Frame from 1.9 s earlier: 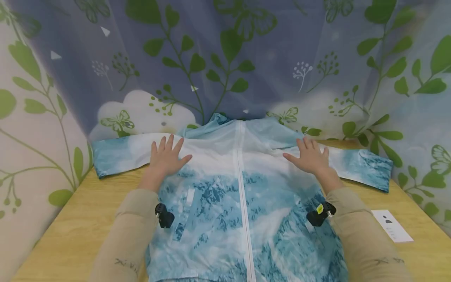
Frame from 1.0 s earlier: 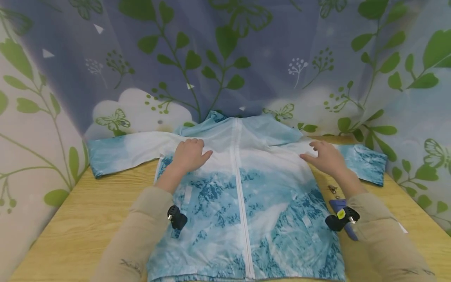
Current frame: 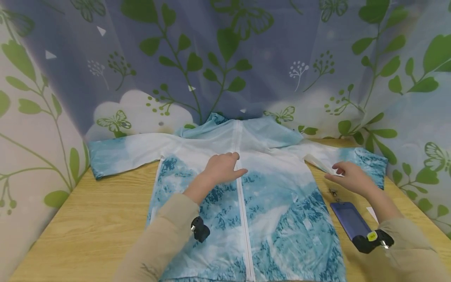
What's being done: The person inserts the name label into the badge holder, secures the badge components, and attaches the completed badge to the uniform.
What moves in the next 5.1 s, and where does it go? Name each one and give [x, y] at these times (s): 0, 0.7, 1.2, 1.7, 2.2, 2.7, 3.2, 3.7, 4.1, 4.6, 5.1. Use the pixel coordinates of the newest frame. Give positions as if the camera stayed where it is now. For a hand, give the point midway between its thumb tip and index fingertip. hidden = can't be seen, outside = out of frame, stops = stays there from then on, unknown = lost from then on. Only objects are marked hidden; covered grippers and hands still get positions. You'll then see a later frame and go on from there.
blue badge holder with metal clip: [352, 222] [352, 222] [352, 222] [352, 222] [352, 222] [352, 222] [352, 222] [352, 222] [355, 224] [354, 220] [356, 212]
left hand: [242, 165] [259, 172] [273, 180] [287, 188] [301, 197] [315, 204] [328, 215] [330, 217] [329, 213] [327, 211] [331, 199]
right hand: [322, 170] [335, 180] [342, 189] [342, 196] [341, 201] [340, 204] [339, 205] [341, 206] [343, 206] [343, 200] [345, 187]

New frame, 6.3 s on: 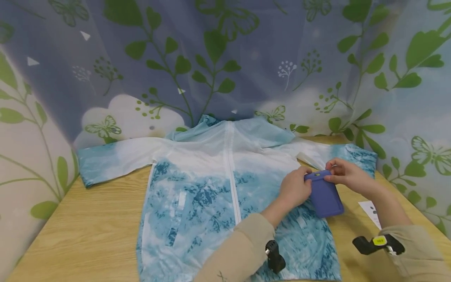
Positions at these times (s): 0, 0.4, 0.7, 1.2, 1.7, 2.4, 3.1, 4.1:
blue badge holder with metal clip: [324, 194] [311, 188] [301, 184] [289, 182] [274, 179] [250, 177] [242, 173] [230, 173]
left hand: [306, 173] [297, 167] [288, 163] [277, 161] [267, 158] [245, 156] [235, 153] [226, 153]
right hand: [319, 171] [309, 167] [302, 164] [290, 161] [275, 162] [257, 162] [249, 158] [233, 154]

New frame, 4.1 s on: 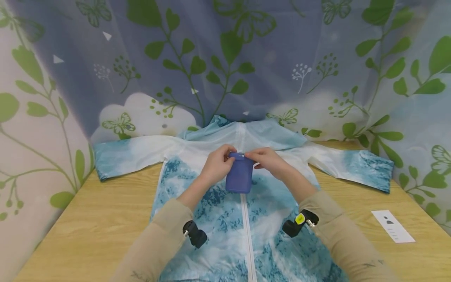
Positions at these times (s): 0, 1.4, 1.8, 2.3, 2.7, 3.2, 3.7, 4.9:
blue badge holder with metal clip: [240, 174] [236, 170] [233, 170] [231, 168] [231, 169] [233, 163] stops
right hand: [243, 155] [237, 148] [244, 141] [237, 147] [234, 155] stops

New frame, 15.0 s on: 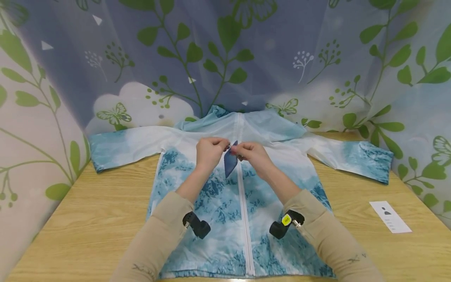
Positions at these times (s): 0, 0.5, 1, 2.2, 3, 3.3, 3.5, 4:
left hand: [229, 141] [230, 143] [226, 143] [227, 146] [226, 147] [221, 147] [218, 148] [210, 154]
right hand: [232, 150] [233, 152] [232, 153] [231, 156] [234, 156] [236, 157] [238, 158] [243, 159]

